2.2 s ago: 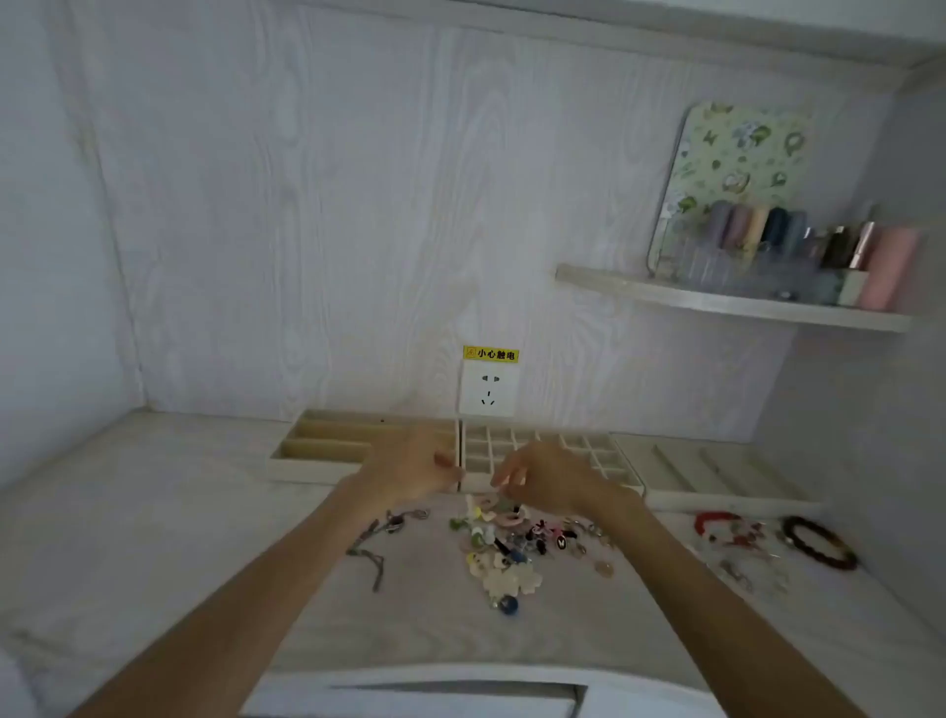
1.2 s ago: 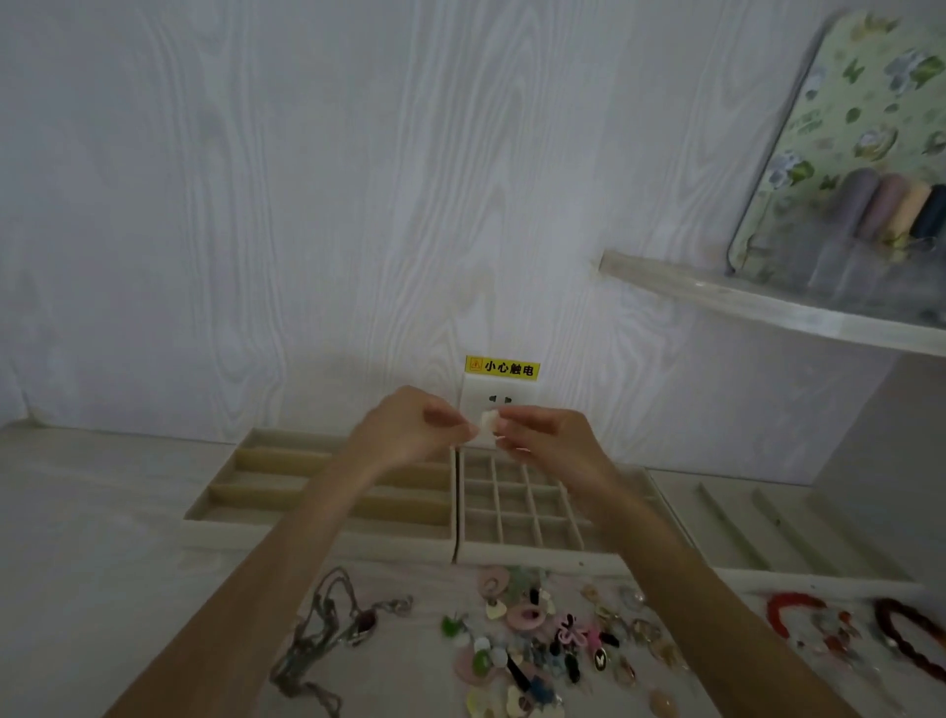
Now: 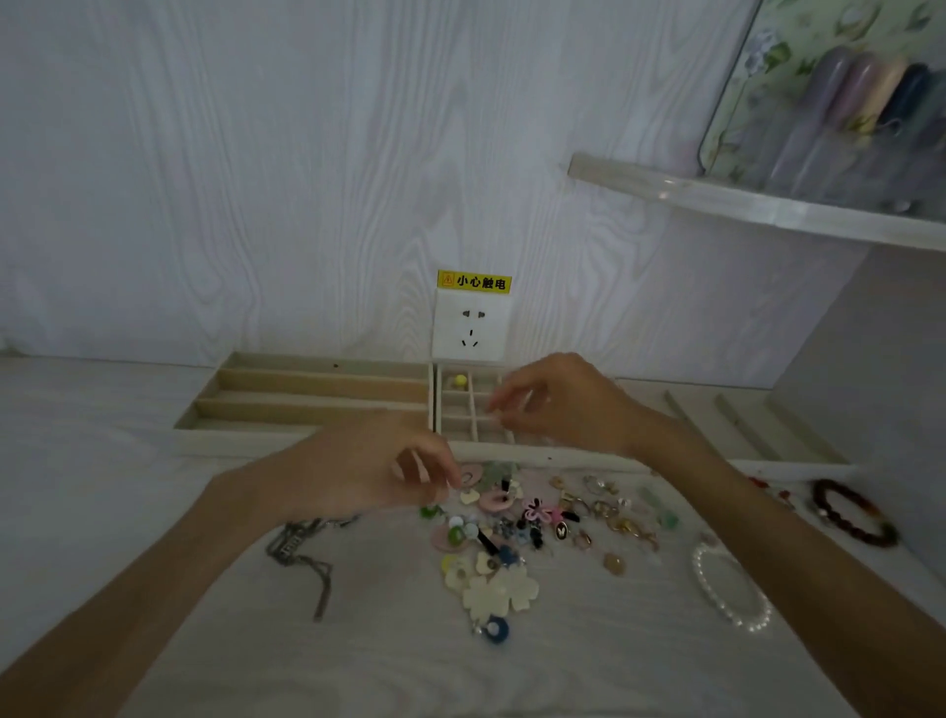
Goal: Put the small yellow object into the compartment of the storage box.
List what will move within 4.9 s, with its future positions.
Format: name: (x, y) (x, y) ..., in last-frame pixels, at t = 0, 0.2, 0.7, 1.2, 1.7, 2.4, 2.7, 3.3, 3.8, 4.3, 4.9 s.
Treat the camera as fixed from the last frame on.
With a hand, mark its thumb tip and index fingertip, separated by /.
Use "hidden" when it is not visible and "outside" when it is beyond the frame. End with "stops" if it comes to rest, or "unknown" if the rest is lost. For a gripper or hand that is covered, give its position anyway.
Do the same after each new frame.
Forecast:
yellow bead and cream flower earring: (451, 569) (458, 572) (473, 541) (454, 462) (451, 350) (460, 370) (451, 385) (459, 376) stops
cream flower earring with blue ring: (519, 588) (519, 588) (484, 606) (540, 550) stops
left hand: (451, 494)/(467, 493) (448, 594)/(482, 569) (477, 560)/(472, 543) (450, 475)/(450, 468) (447, 357)/(446, 346) (450, 372)/(460, 358) (443, 376)/(465, 374) (462, 372)/(460, 368) (437, 367)/(453, 364) (443, 373)/(464, 375) (442, 368)/(465, 367)
right hand: (492, 421)/(484, 414) (489, 557)/(474, 545) (489, 602)/(475, 524) (493, 515)/(490, 483) (472, 369)/(462, 345) (458, 376)/(457, 363) (456, 381)/(448, 379) (462, 383)/(453, 384) (501, 365)/(462, 363) (489, 374)/(452, 368) (504, 374)/(458, 377)

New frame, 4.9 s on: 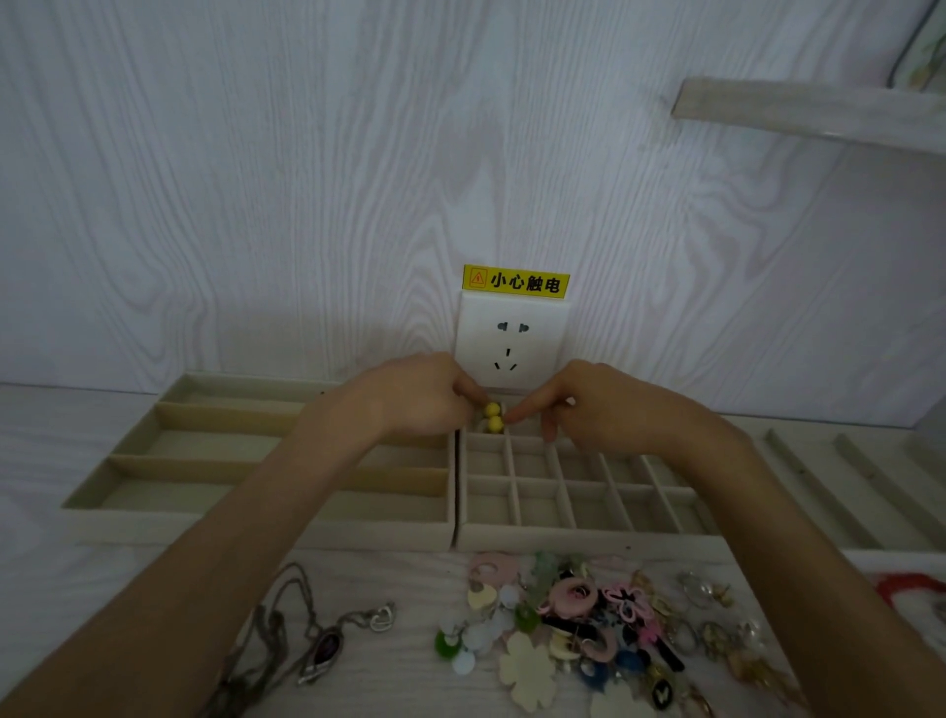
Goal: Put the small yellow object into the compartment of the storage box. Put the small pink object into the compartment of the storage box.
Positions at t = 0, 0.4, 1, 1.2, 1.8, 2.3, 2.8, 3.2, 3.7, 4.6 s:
pink hoop earring with white heart: (572, 595) (572, 595) (565, 597) (564, 604) (550, 460) (514, 399) (529, 395) (523, 376) (533, 403) (531, 414)
left hand: (467, 401)/(499, 397) (471, 372)/(479, 363) (542, 570)/(546, 560) (541, 587)/(556, 565) (549, 451)/(557, 433) (505, 377)/(523, 367) (531, 384)/(535, 377) (518, 370)/(517, 364) (551, 399)/(526, 396) (508, 402)/(534, 399)
right hand: (555, 411)/(490, 413) (543, 405)/(512, 407) (553, 613)/(536, 583) (554, 627)/(570, 604) (554, 463)/(537, 451) (529, 429)/(511, 407) (535, 404)/(526, 398) (546, 392)/(514, 388) (550, 394)/(555, 380) (522, 418)/(529, 401)

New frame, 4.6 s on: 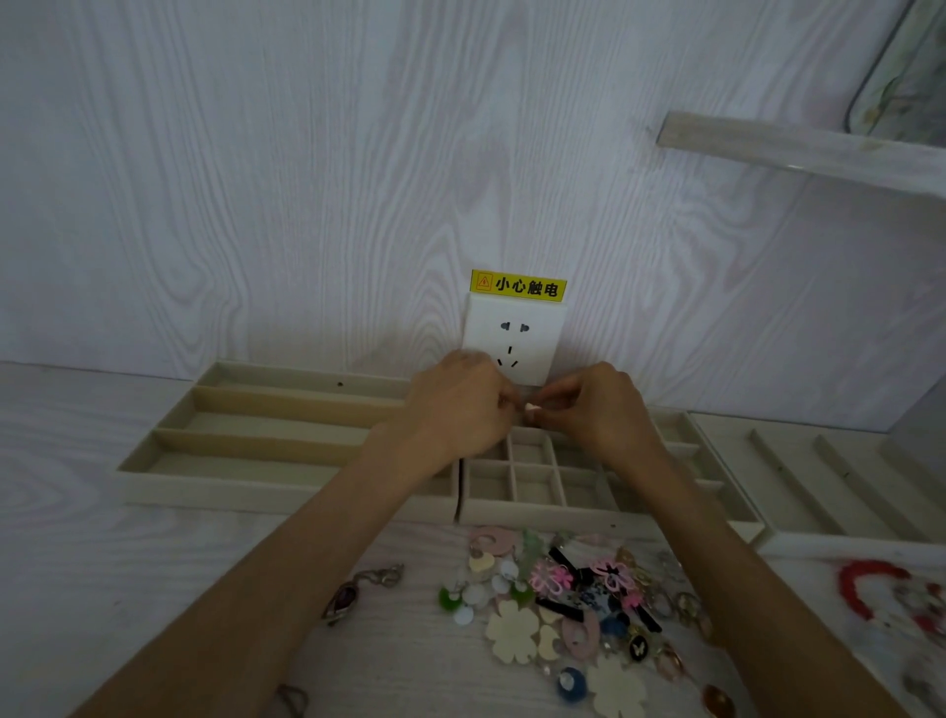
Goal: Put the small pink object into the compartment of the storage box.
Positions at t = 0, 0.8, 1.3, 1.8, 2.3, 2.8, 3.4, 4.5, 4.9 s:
pink hoop earring with white heart: (492, 543) (492, 543) (484, 537) (504, 484) (541, 468) (507, 447) (543, 368) (526, 406) (533, 408)
left hand: (508, 395)/(533, 394) (498, 373)/(511, 375) (434, 542)/(497, 538) (513, 550)/(539, 483) (527, 471)/(537, 460) (544, 385)/(542, 449) (526, 343)/(547, 382) (538, 399)/(520, 388) (530, 400)/(518, 392)
right hand: (522, 411)/(528, 396) (545, 412)/(535, 400) (481, 547)/(454, 521) (522, 489)/(498, 499) (553, 459)/(536, 452) (556, 437)/(523, 418) (547, 358)/(553, 357) (544, 407)/(547, 393) (530, 406)/(536, 397)

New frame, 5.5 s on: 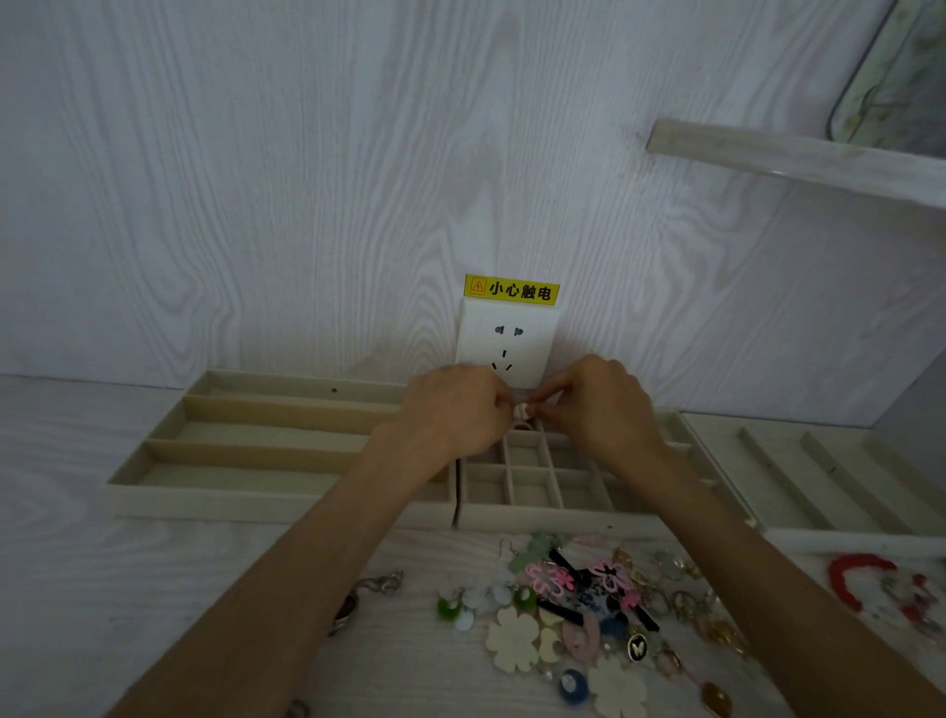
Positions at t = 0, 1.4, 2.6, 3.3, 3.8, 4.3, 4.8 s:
left hand: (509, 394)/(527, 397) (508, 401)/(523, 404) (510, 402)/(514, 412) (508, 391)/(498, 407) (508, 387)/(519, 397) (506, 393)/(504, 406) (507, 397)/(525, 402)
right hand: (526, 398)/(525, 389) (529, 402)/(525, 397) (550, 395)/(527, 391) (519, 415)/(524, 396) (568, 392)/(526, 395) (563, 402)/(514, 393) (553, 403)/(526, 407)

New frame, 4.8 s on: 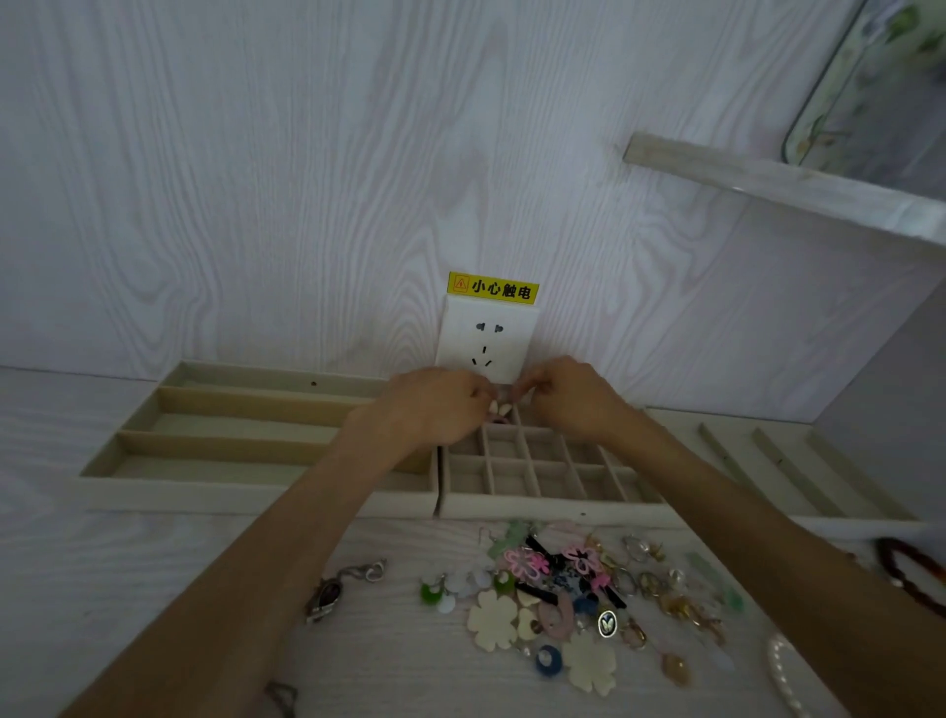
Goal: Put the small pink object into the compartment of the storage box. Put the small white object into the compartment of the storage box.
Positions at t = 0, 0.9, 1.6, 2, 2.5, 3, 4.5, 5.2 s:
pink hoop earring with white heart: (556, 616) (556, 616) (557, 549) (558, 509) (556, 389) (542, 403) (541, 416) (541, 416)
cream flower earring with blue ring: (494, 620) (494, 620) (494, 620) (494, 620) (494, 620) (494, 620) (494, 620) (428, 577)
left hand: (487, 391)/(503, 397) (513, 649)/(542, 587) (488, 585)/(526, 578) (558, 523)/(579, 491) (573, 386)/(559, 398) (550, 399)/(538, 394) (493, 465)/(512, 461) (425, 567)/(453, 555)
right hand: (531, 398)/(504, 401) outside/(548, 632) (511, 638)/(527, 612) (577, 466)/(537, 492) (573, 370)/(561, 375) (542, 403)/(544, 400) (581, 534)/(560, 523) (516, 599)/(508, 544)

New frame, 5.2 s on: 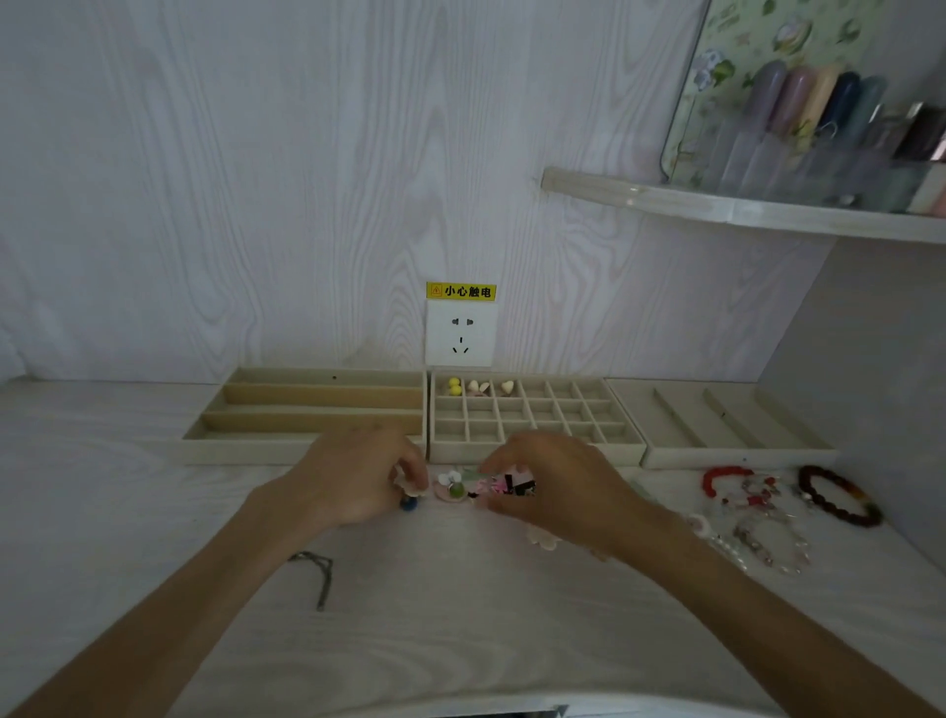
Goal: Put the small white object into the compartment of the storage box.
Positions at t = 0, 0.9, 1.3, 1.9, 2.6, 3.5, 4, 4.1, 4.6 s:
pink hoop earring with white heart: (448, 490) (453, 477) (440, 422) (506, 347) (512, 370) (506, 376) stops
green and white bead earring: (455, 486) (519, 457) (518, 471) (517, 490) stops
left hand: (415, 487)/(436, 479) (464, 467)/(455, 479) (457, 418)/(460, 427) (510, 358)/(501, 353) (518, 382)/(515, 375) (496, 371)/(508, 377) (490, 366)/(509, 368) (494, 369)/(504, 376) (492, 364)/(503, 373)
right hand: (473, 495)/(473, 466) (515, 438)/(523, 456) (473, 463)/(461, 423) (516, 356)/(525, 342) (515, 385)/(512, 374) (516, 378)/(506, 376) (541, 381)/(510, 366) (538, 378)/(508, 368) (535, 379)/(508, 378)

